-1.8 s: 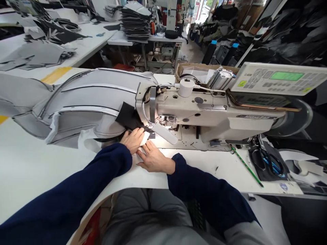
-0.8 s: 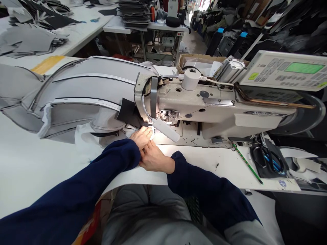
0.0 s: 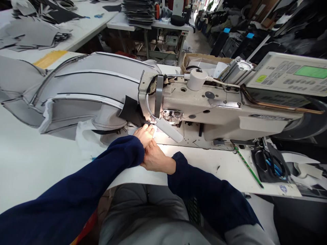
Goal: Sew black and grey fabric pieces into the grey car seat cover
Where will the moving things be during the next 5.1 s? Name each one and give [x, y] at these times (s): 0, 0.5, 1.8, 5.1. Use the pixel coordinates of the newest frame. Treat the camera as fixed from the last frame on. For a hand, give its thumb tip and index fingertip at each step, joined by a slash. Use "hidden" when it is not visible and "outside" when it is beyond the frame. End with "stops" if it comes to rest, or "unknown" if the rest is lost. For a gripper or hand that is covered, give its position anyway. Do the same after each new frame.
grey car seat cover: [87, 94] [87, 94] [91, 90] [75, 117]
left hand: [151, 133]/[152, 132] [148, 135]/[151, 133] [147, 134]/[149, 132] [147, 119]/[147, 119]
right hand: [138, 162]/[141, 150] [136, 161]/[139, 148] [133, 155]/[136, 146] [146, 148]/[142, 144]

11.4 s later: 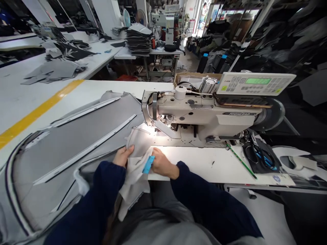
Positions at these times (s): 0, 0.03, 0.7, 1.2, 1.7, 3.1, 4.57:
grey car seat cover: [77, 150] [77, 150] [85, 134] [87, 129] [87, 128] [91, 128] [91, 126]
left hand: [133, 142]/[134, 143] [134, 145]/[135, 145] [132, 152]/[137, 144] [150, 138]/[149, 137] [151, 136]/[150, 135] [152, 139]/[151, 139] [153, 138]/[152, 140]
right hand: [146, 160]/[142, 159] [152, 157]/[147, 155] [146, 149]/[147, 150] [148, 148]/[147, 145] [150, 146]/[148, 149] [151, 147]/[149, 146] [153, 145]/[152, 145]

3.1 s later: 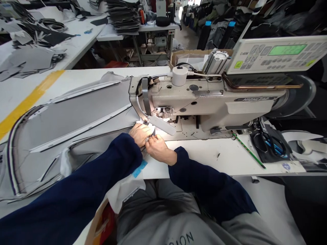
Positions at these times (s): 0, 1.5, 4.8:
grey car seat cover: [74, 131] [75, 128] [51, 62]
left hand: [150, 135]/[149, 135] [152, 133]/[151, 135] [7, 102]/[26, 103]
right hand: [150, 144]/[148, 143] [152, 141]/[151, 141] [88, 160]/[109, 164]

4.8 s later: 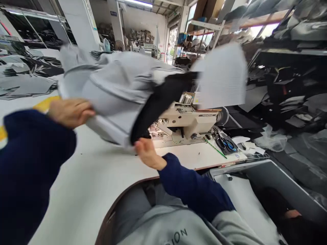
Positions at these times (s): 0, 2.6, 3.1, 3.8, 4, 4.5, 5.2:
grey car seat cover: [125, 95] [100, 130] [101, 127] [101, 130] [98, 132] [97, 131] [102, 128]
right hand: [131, 142]/[136, 151] [124, 215]/[126, 196] [157, 146]/[153, 145] [154, 146]/[151, 148] [155, 147]/[153, 148] [154, 147]/[152, 148] [154, 148]/[154, 151]

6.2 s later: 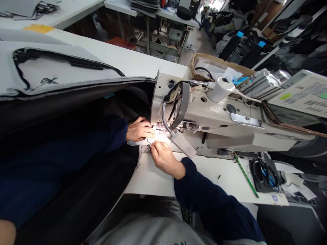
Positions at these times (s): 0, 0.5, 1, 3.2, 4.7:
grey car seat cover: [72, 92] [74, 97] [72, 103] outside outside
left hand: [149, 135]/[154, 137] [150, 134]/[153, 137] [153, 129]/[153, 131] outside unknown
right hand: [154, 152]/[150, 147] [150, 156]/[148, 146] [148, 149]/[151, 136] outside [77, 220]/[88, 207]

